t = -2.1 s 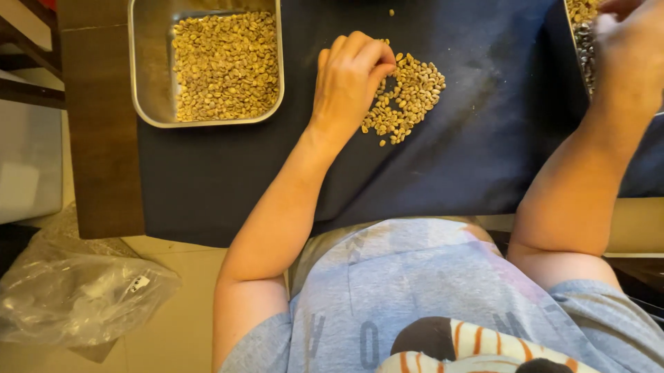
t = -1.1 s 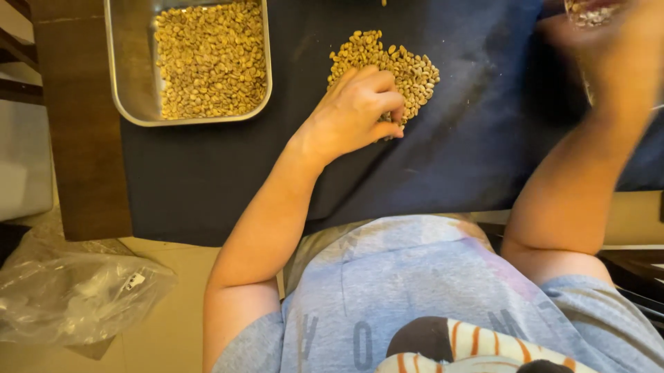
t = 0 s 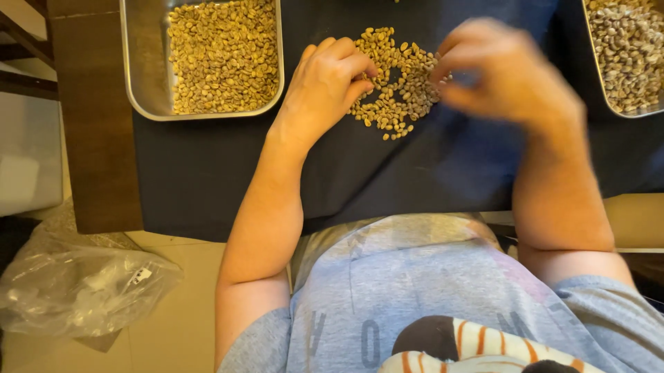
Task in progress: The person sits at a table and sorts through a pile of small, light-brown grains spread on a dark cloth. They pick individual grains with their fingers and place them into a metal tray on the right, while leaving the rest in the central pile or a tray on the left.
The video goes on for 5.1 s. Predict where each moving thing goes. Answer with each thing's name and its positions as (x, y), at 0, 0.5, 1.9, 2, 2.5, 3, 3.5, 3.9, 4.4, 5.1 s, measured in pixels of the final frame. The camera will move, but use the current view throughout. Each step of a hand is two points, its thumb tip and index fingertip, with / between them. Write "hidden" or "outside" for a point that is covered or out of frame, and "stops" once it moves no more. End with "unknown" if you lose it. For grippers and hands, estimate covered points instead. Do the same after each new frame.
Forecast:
left hand: (371, 85)/(371, 76) (361, 87)/(365, 77) (380, 79)/(387, 79) (370, 73)/(381, 72) (354, 59)/(369, 53) (375, 80)/(393, 63) (378, 83)/(399, 70) (392, 91)/(400, 82) (373, 81)/(375, 76) (355, 69)/(355, 53)
right hand: (445, 81)/(443, 81) (511, 10)/(527, 4) (443, 83)/(445, 77) (443, 81)/(443, 77) (434, 69)/(428, 51) (425, 62)/(416, 47) (415, 76)/(409, 68) (410, 84)/(404, 76) (408, 82)/(407, 80) (392, 84)/(392, 81)

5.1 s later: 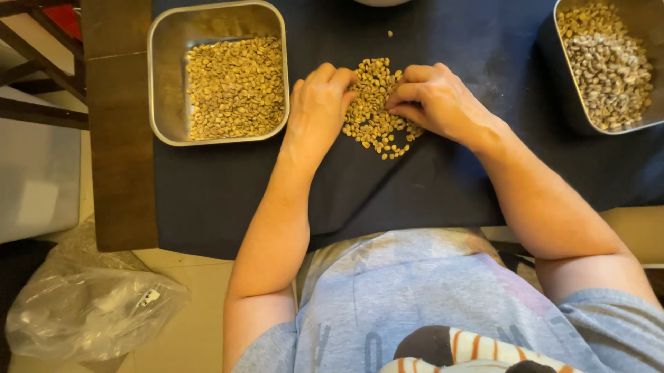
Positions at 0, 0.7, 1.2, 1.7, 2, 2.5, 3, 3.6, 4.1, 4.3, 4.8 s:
left hand: (354, 97)/(353, 84) (360, 98)/(377, 81) (358, 102)/(381, 84) (356, 101)/(376, 91) (338, 88)/(356, 67) (350, 93)/(364, 83) (351, 94)/(375, 75) (338, 86)/(358, 60) (350, 89)/(359, 81) (363, 99)/(361, 93) (368, 106)/(363, 98)
right hand: (388, 109)/(388, 107) (397, 91)/(389, 84) (411, 93)/(401, 90) (391, 90)/(390, 89) (386, 92)/(386, 89) (389, 94)/(390, 88) (421, 88)/(384, 79) (373, 99)/(366, 93) (368, 101)/(365, 94) (382, 89)/(376, 83) (380, 98)/(376, 92)

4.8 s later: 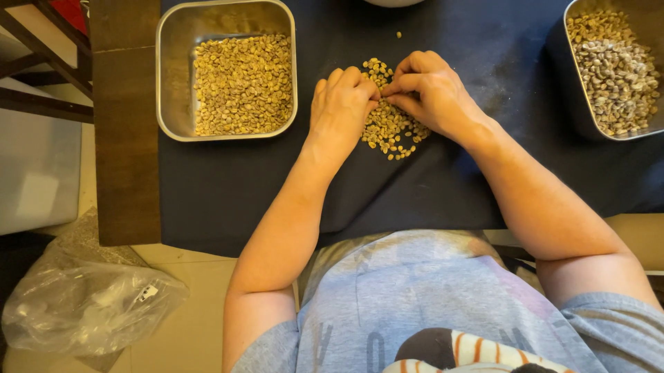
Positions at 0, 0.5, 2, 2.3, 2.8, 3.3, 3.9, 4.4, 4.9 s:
left hand: (375, 106)/(371, 98) (375, 98)/(373, 95) (379, 109)/(376, 111) (380, 106)/(377, 113) (381, 109)/(379, 107) (378, 106)/(375, 103) (403, 96)/(392, 95) (398, 135)/(392, 131) (392, 126)/(385, 134)
right hand: (388, 99)/(384, 92) (387, 97)/(390, 96) (420, 106)/(423, 103) (390, 121)/(394, 124) (396, 125)/(391, 119) (390, 125)/(389, 123) (405, 86)/(411, 83) unknown

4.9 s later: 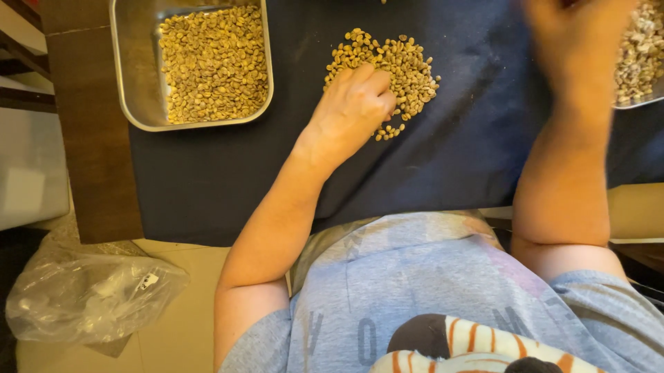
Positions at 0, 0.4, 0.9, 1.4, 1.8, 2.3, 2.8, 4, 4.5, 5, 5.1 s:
left hand: (382, 102)/(375, 110) (409, 82)/(395, 86) (386, 83)/(378, 78) (320, 65)/(341, 39) (322, 72)/(339, 49) (355, 95)/(349, 83) (344, 64)/(359, 52) (350, 50)/(343, 47) (345, 54)/(336, 49) (406, 67)/(391, 57) (406, 66)/(391, 59)
right hand: (494, 11)/(504, 17) (405, 75)/(395, 64) (487, 15)/(511, 16) (471, 22)/(486, 9) (371, 110)/(369, 108) (391, 87)/(382, 88) (402, 72)/(376, 86) (394, 62)/(383, 55) (407, 48)/(397, 38) (398, 60)/(390, 49) (400, 62)/(393, 52)

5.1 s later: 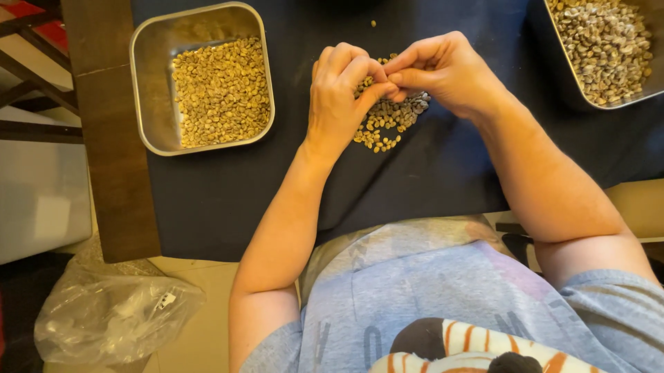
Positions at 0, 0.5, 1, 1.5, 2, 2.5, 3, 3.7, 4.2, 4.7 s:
loose pile of light-brown beans: (387, 112) (387, 112) (387, 112) (387, 112) (387, 112) (387, 112) (387, 112) (387, 112) (383, 87) (377, 86)
left hand: (395, 84)/(379, 78) (384, 89)/(391, 86) (384, 106)/(394, 105) (405, 112)/(402, 110) (399, 123)/(396, 112) (396, 123)/(387, 115) (388, 124)/(376, 116) (402, 132)/(390, 121) (411, 153)/(413, 124) (410, 191)/(420, 123)
right hand: (388, 81)/(382, 71) (467, 27)/(448, 18) (497, 36)/(503, 30) (422, 118)/(420, 116) (417, 125)/(418, 123) (408, 127)/(408, 122) (489, 49)/(496, 46) (448, 90)/(448, 80) (443, 114)/(446, 101) (442, 132)/(447, 106)

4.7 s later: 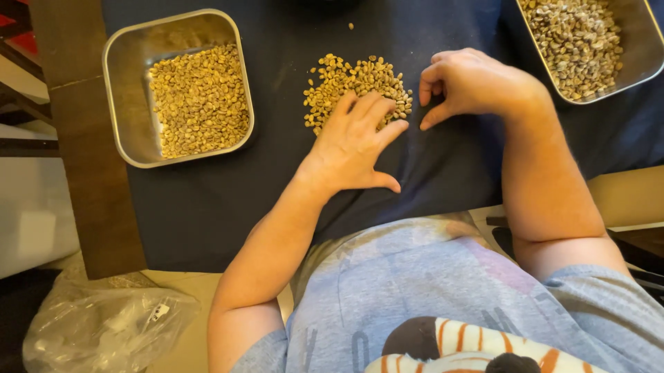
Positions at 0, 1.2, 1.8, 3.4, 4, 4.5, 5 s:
loose pile of light-brown beans: (355, 89) (351, 93) (368, 101) (361, 108) stops
left hand: (396, 191)/(402, 123) (413, 157)/(402, 114) (362, 100)/(375, 83) (351, 81)/(358, 75) (333, 85)/(342, 76) (340, 99)/(340, 91) (349, 113)/(344, 107)
right hand: (426, 131)/(429, 105) (432, 164)/(449, 106) (387, 55)/(394, 53) (385, 90)/(382, 87) (524, 27)/(540, 25) (374, 91)/(370, 88) (365, 107)/(368, 100)

